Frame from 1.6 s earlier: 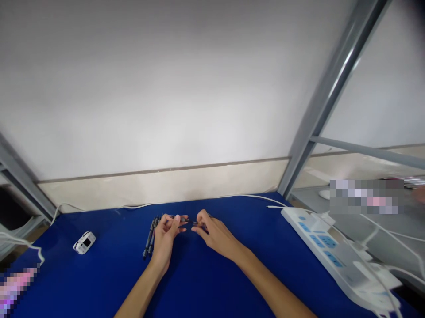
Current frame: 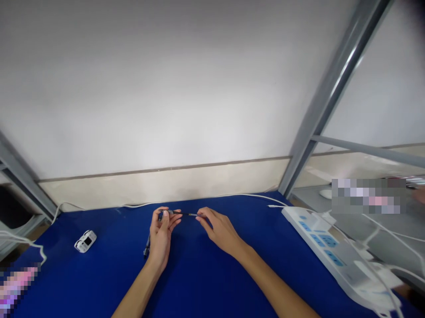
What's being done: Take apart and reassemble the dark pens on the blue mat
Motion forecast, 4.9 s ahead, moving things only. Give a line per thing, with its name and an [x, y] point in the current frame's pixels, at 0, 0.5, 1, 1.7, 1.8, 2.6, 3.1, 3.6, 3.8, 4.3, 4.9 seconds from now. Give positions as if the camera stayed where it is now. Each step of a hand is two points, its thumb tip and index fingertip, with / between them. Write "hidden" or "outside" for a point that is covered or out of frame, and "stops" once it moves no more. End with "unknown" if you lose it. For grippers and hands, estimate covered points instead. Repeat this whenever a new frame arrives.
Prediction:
dark pen barrel with refill: [199, 216] [200, 222] [201, 225] [199, 220] [197, 220] [197, 221] [196, 223] [202, 220] [202, 212] [234, 199] [243, 201]
dark pen grip and tip section: [169, 214] [185, 217] [187, 221] [185, 216] [186, 218] [186, 219] [187, 221] [186, 219] [189, 220] hidden hidden
left hand: [166, 211]/[167, 208] [180, 215]/[181, 211] [184, 218]/[186, 214] [182, 218]/[179, 209] [181, 217]/[180, 210] [184, 221]/[180, 209] [183, 218]/[184, 218] [183, 220]/[182, 216] [187, 223]/[186, 220] [176, 215]/[176, 214] [160, 209]/[162, 210]
right hand: [200, 218]/[198, 216] [196, 223]/[195, 221] [196, 223]/[195, 224] [198, 221]/[194, 221] [198, 221]/[194, 221] [198, 222]/[194, 221] [197, 222]/[193, 222] [198, 219]/[195, 217] [205, 208]/[202, 211] [237, 190]/[233, 204] [246, 192]/[243, 205]

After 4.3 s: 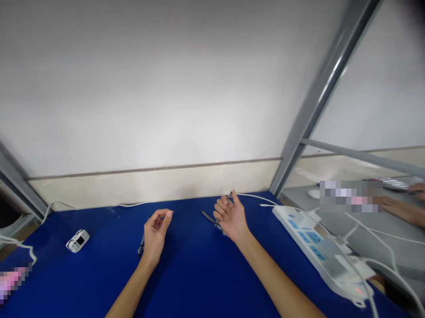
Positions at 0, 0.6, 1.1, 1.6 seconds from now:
dark pen barrel with refill: [228, 198] [236, 199] [217, 193] [184, 230]
dark pen grip and tip section: hidden hidden [208, 190] [175, 219]
left hand: [171, 213]/[171, 212] [156, 207]/[158, 208] [139, 204]/[143, 206] [147, 203]/[154, 205]
right hand: [231, 189]/[227, 202] [239, 191]/[236, 204] [226, 189]/[219, 191] [188, 219]/[184, 212]

